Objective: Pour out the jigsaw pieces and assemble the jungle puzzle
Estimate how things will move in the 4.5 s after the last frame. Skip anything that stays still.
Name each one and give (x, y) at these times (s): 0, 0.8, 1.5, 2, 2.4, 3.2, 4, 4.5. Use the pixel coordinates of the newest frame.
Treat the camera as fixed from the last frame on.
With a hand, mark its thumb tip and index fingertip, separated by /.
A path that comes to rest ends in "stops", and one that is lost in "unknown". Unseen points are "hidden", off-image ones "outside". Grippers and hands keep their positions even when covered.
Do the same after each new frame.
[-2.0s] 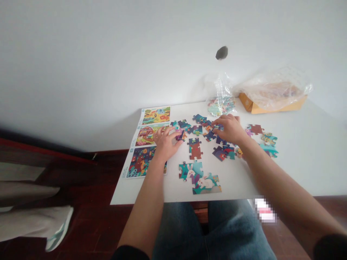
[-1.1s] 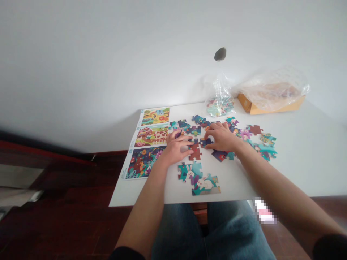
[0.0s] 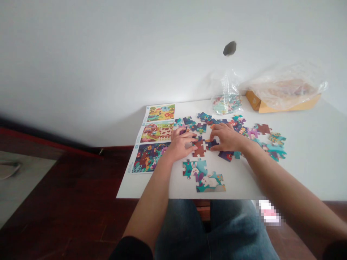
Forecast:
dark blue puzzle piece: (212, 144) (212, 142) (210, 139) (211, 139) (207, 138) (207, 138) (206, 139) (205, 141)
right hand: (211, 149)/(211, 142) (211, 146)/(211, 140) (209, 143)/(209, 138) (207, 143)/(208, 138) (204, 144)/(205, 137) (207, 141)/(205, 137) (205, 140)/(204, 136) (225, 120)/(222, 120)

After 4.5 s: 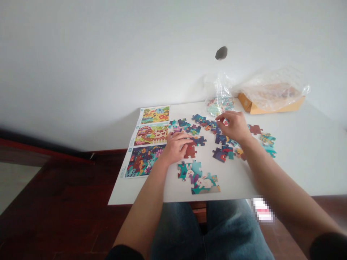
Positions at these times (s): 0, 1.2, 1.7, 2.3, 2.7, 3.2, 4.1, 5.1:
brown, orange and blue puzzle piece: (207, 125) (207, 125) (207, 125) (207, 125) (207, 125) (207, 124) (214, 121) (203, 152)
left hand: (186, 144)/(194, 143) (191, 148)/(197, 148) (186, 140)/(191, 142) (177, 138)/(179, 132) (178, 138)/(179, 134) (179, 137)/(182, 134) (191, 150)/(197, 146) (190, 149)/(196, 145)
right hand: (219, 121)/(216, 121) (209, 140)/(211, 140) (213, 127)/(210, 128) (216, 128)/(213, 128) (217, 127)/(214, 126) (204, 128)/(208, 118) (210, 121)/(210, 120) (201, 148)/(202, 149)

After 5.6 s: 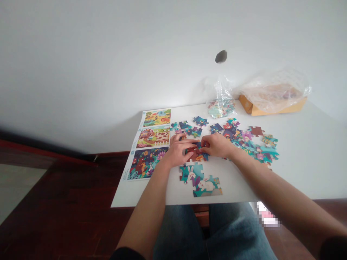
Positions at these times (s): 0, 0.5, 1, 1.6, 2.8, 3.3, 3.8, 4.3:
plain brown puzzle piece: (256, 131) (256, 131) (256, 131) (256, 131) (256, 131) (242, 132) (225, 134) (206, 136)
left hand: (192, 152)/(197, 148) (192, 152)/(197, 147) (192, 152)/(196, 148) (187, 147)/(192, 146) (192, 149)/(195, 145) (193, 150)/(195, 146) (193, 150)/(195, 145) (197, 151)/(196, 144)
right hand: (201, 149)/(203, 147) (208, 148)/(210, 147) (208, 149)/(211, 147) (203, 151)/(210, 149) (198, 146)/(206, 146) unknown

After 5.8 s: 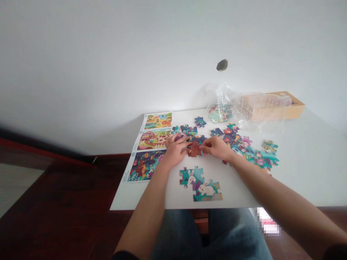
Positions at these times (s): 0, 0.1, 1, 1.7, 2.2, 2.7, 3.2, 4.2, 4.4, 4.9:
plain brown puzzle piece: (195, 149) (194, 150) (194, 155) (193, 155) (193, 156) (193, 155) (193, 156) (193, 156) (195, 156) (207, 141)
right hand: (200, 147)/(203, 154) (200, 149)/(204, 156) (199, 153)/(203, 157) (198, 153)/(204, 155) (198, 153)/(205, 156) (199, 153)/(205, 155) (196, 157)/(194, 153) (195, 166)/(198, 152) (196, 163)/(200, 154) (211, 138)/(212, 138)

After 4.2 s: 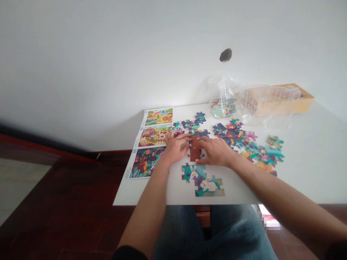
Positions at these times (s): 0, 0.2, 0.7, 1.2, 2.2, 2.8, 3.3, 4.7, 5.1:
plain brown puzzle piece: (195, 152) (196, 152) (210, 136) (207, 153) (205, 152) (200, 152) stops
right hand: (197, 162)/(199, 148) (198, 160)/(202, 150) (213, 134)/(214, 134) (210, 148)/(212, 148) (210, 157)/(210, 148) (203, 158)/(205, 149) (203, 160)/(199, 147) (201, 158)/(206, 149) (209, 162)/(200, 149)

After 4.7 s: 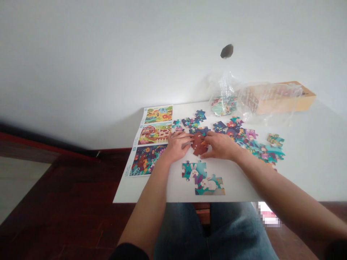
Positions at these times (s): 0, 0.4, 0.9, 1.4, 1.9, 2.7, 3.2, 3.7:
right hand: (201, 156)/(206, 147) (209, 160)/(200, 147) (207, 159)/(198, 146) (208, 155)/(204, 145) (205, 156)/(202, 146) (199, 155)/(198, 148) (200, 154)/(198, 147) (199, 154)/(196, 145)

